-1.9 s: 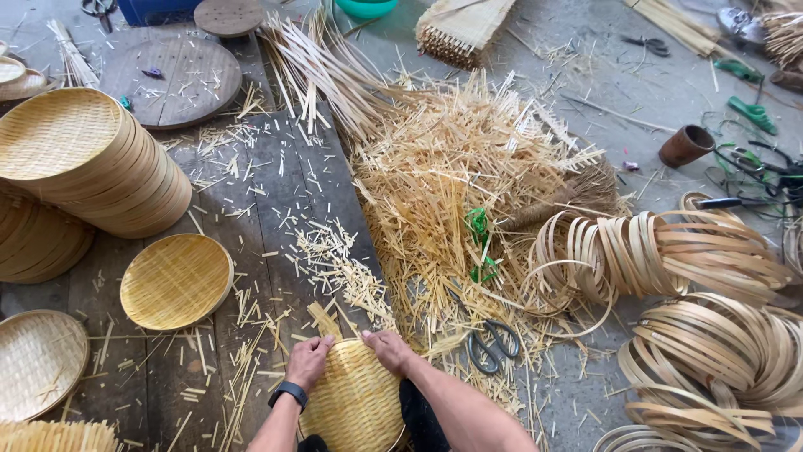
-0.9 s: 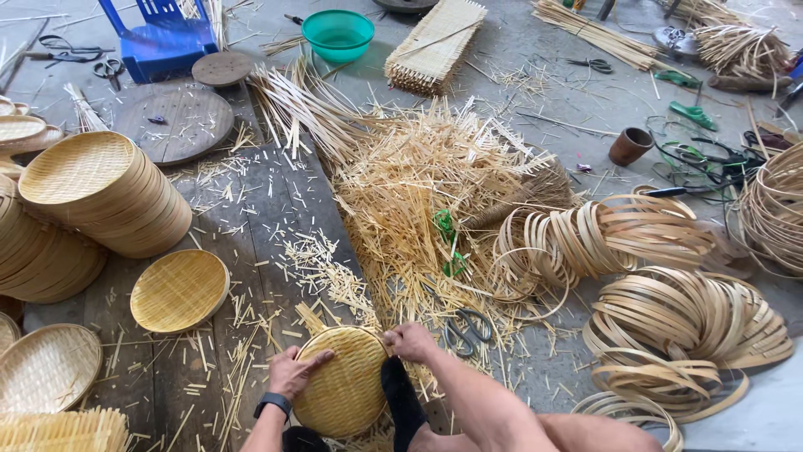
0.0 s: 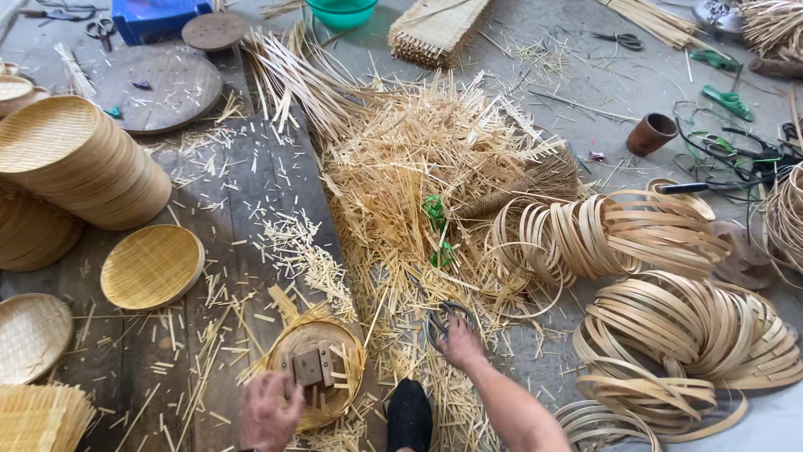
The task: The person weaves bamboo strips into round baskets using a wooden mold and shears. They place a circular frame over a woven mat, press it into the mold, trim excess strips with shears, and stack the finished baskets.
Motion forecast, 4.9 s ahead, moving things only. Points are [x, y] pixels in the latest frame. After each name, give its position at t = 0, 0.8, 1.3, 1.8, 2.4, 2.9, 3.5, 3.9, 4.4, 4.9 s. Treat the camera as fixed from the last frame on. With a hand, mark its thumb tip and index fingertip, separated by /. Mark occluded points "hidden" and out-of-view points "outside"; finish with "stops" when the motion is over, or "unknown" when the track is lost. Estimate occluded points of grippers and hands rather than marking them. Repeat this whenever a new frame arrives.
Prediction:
round wooden mold: [316, 367] [318, 360] [318, 366] [325, 351] [318, 353] [330, 361] [317, 359] [326, 367] [332, 373] [324, 365]
large metal shears: [445, 320] [439, 375] [364, 351] [374, 335] [376, 325] [370, 329] [382, 326] [385, 330] [372, 326] [366, 332]
left hand: [305, 390]/[284, 366] [334, 373]/[291, 333] [339, 372]/[290, 345] [336, 374]/[305, 325] [345, 371]/[302, 322] [331, 390]/[327, 327] [340, 367]/[296, 331] [340, 385]/[304, 331] [335, 408]/[316, 335] [347, 382]/[288, 351]
right hand: [440, 341]/[452, 315] [439, 397]/[457, 392] [382, 375]/[405, 357] [395, 350]/[408, 339] [394, 339]/[403, 325] [391, 340]/[402, 323] [397, 334]/[403, 324] [387, 342]/[407, 330] [398, 344]/[402, 324] [412, 334]/[407, 329]

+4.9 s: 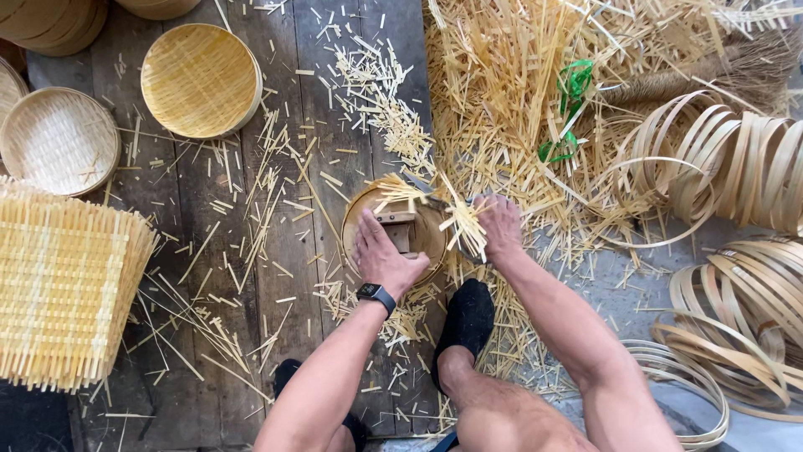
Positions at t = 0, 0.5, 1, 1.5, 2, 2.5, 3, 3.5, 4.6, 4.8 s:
round woven bamboo basket: [394, 232] [394, 243] [388, 242] [392, 242] [383, 226] [384, 231] [383, 231] [384, 241] [390, 252] [388, 253]
round wooden mold: [395, 232] [397, 239] [392, 240] [394, 240] [382, 224] [383, 229] [382, 229] [380, 240] [387, 253] [387, 254]
large metal shears: [452, 211] [479, 215] [470, 223] [521, 211] [573, 313] [579, 105] [517, 228] [500, 203] [491, 202] [491, 202]
left hand: [418, 258]/[360, 209] [402, 277]/[389, 202] [423, 258]/[393, 205] [423, 253]/[398, 213] [409, 227]/[355, 192] [407, 234]/[357, 195] [408, 237]/[359, 193] [380, 189]/[364, 180] [356, 189]/[355, 198] [340, 240]/[332, 240]
right hand: [494, 219]/[489, 211] [484, 223]/[495, 219] [481, 232]/[493, 219] [515, 223]/[532, 229] [578, 318]/[587, 305] [576, 113]/[600, 120] [508, 228]/[517, 232] [484, 238]/[500, 219] [434, 246]/[441, 248] [435, 260]/[439, 257]

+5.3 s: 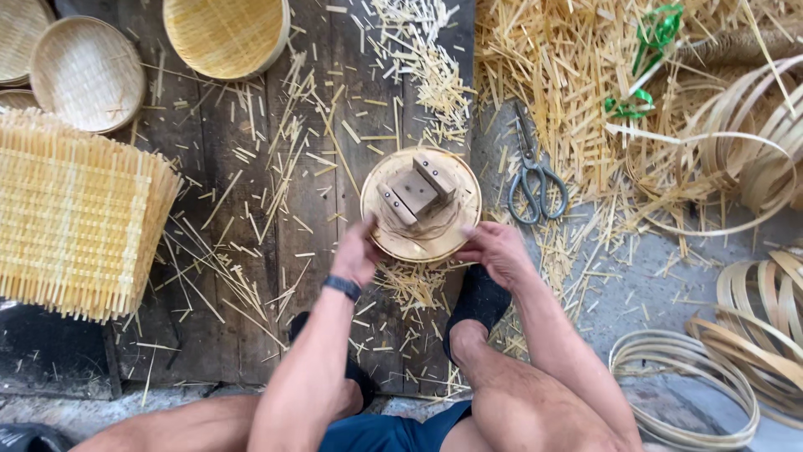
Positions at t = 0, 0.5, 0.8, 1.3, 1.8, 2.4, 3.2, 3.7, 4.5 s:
round woven bamboo basket: [420, 206] [414, 199] [414, 192] [368, 203] [357, 193] outside [193, 8] stops
round wooden mold: [418, 198] [413, 198] [439, 208] [478, 219] [479, 225] [475, 228] [467, 226] [412, 202] [386, 196]
left hand: [375, 219]/[377, 214] [390, 233]/[393, 234] [389, 230]/[385, 201] [313, 165]/[328, 181] [425, 191]/[403, 172] [262, 86]/[271, 76] [310, 102]/[300, 85] [296, 190]/[275, 164] [176, 78]/[156, 77]
right hand: [464, 226]/[460, 223] [451, 229]/[451, 230] [443, 218]/[458, 194] [512, 223]/[484, 202] [507, 236]/[487, 217] [499, 239]/[487, 221] [514, 232]/[479, 212] [465, 223]/[453, 217] [359, 96]/[368, 95]

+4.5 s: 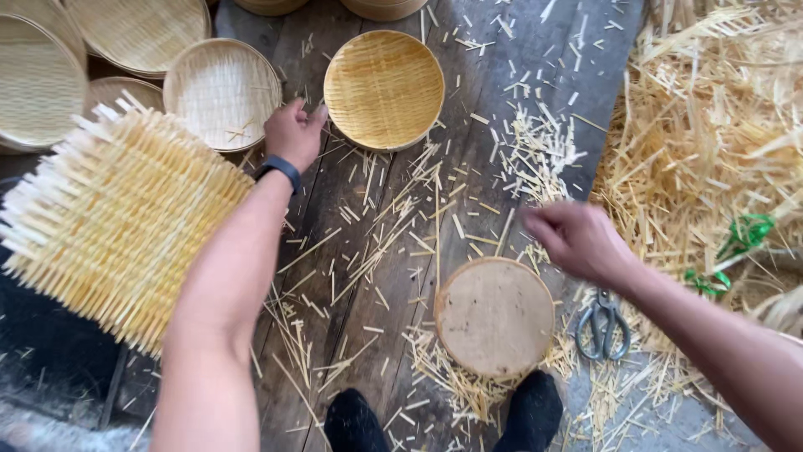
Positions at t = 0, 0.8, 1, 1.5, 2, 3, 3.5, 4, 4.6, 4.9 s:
round woven bamboo basket: [384, 89] [391, 89] [391, 89] [391, 88] [396, 87] [410, 72] stops
square woven bamboo mat: hidden hidden hidden hidden hidden [148, 193] [167, 296] [501, 317] [507, 300] [513, 297]
left hand: [329, 111]/[304, 99] [333, 89]/[329, 89] [333, 88]/[333, 97] [334, 80]/[328, 76] [339, 94]/[342, 99] [266, 253]/[203, 174] [107, 212]/[125, 213] [465, 372]/[488, 348] [429, 279]/[420, 254] [415, 265]/[382, 227]
right hand: [526, 221]/[526, 216] [455, 98]/[453, 95] [458, 92]/[454, 87] [451, 102]/[453, 98] [460, 98]/[459, 90] [613, 321]/[618, 306] [626, 439]/[620, 421] [541, 320]/[543, 311] [561, 321]/[569, 311] [667, 377]/[681, 370]

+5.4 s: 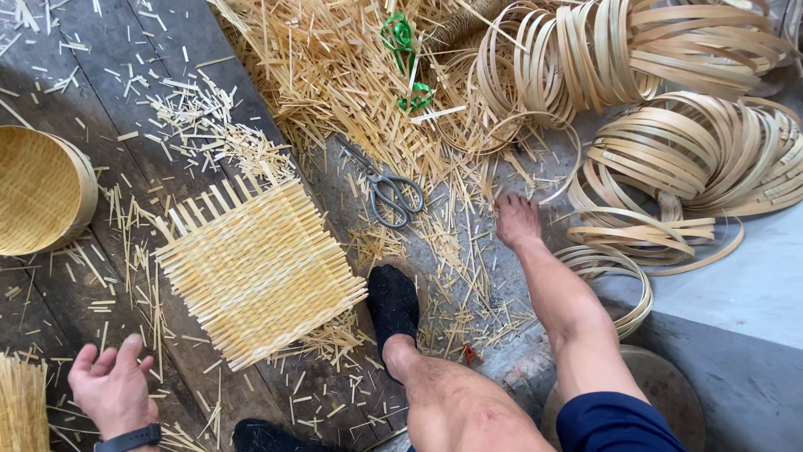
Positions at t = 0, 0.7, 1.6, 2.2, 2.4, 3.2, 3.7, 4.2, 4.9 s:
thin bamboo hoop frame: [532, 159] [517, 249] [334, 419] [231, 315] [251, 326] [217, 295] [262, 281] stops
left hand: [137, 339]/[93, 346] [230, 324]/[206, 301] [185, 348]/[239, 357] [114, 342]/[143, 348] [135, 315]/[156, 343] [126, 339]/[161, 339] [221, 311]/[202, 296] [219, 302]/[213, 303] [215, 303]/[210, 305]
right hand: [504, 218]/[498, 208] [524, 219]/[515, 210] [218, 402]/[242, 381] [324, 222]/[311, 250] [316, 227]/[342, 260] [306, 224]/[300, 239] [318, 243]/[320, 232] stops

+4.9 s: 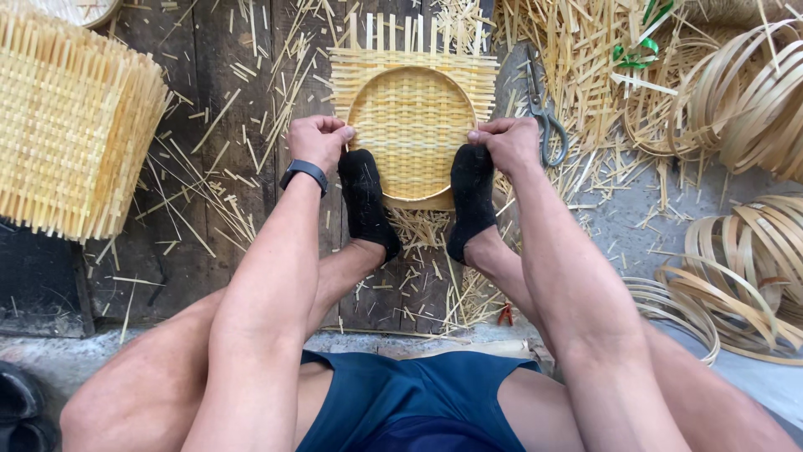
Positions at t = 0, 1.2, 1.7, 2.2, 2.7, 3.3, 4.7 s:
large metal shears: [542, 116] [542, 116] [542, 116] [542, 116] [542, 116] [526, 148] [481, 176]
square woven bamboo mat: [412, 126] [421, 124] [418, 145] [409, 153] [419, 138] [430, 161] [425, 145]
thin bamboo hoop frame: [410, 133] [416, 138] [418, 147] [409, 155] [418, 139] [428, 162] [424, 147]
left hand: [350, 129]/[343, 128] [412, 76]/[408, 75] [420, 68]/[407, 88] [412, 85]/[400, 102] [433, 111]/[424, 85] [429, 183]/[396, 147] [447, 176]/[428, 107]
right hand: [470, 135]/[478, 128] [393, 200]/[382, 153] [442, 81]/[440, 80] [426, 73]/[431, 105] [585, 88]/[589, 110] [535, 186]/[558, 169] [473, 179]/[483, 193]

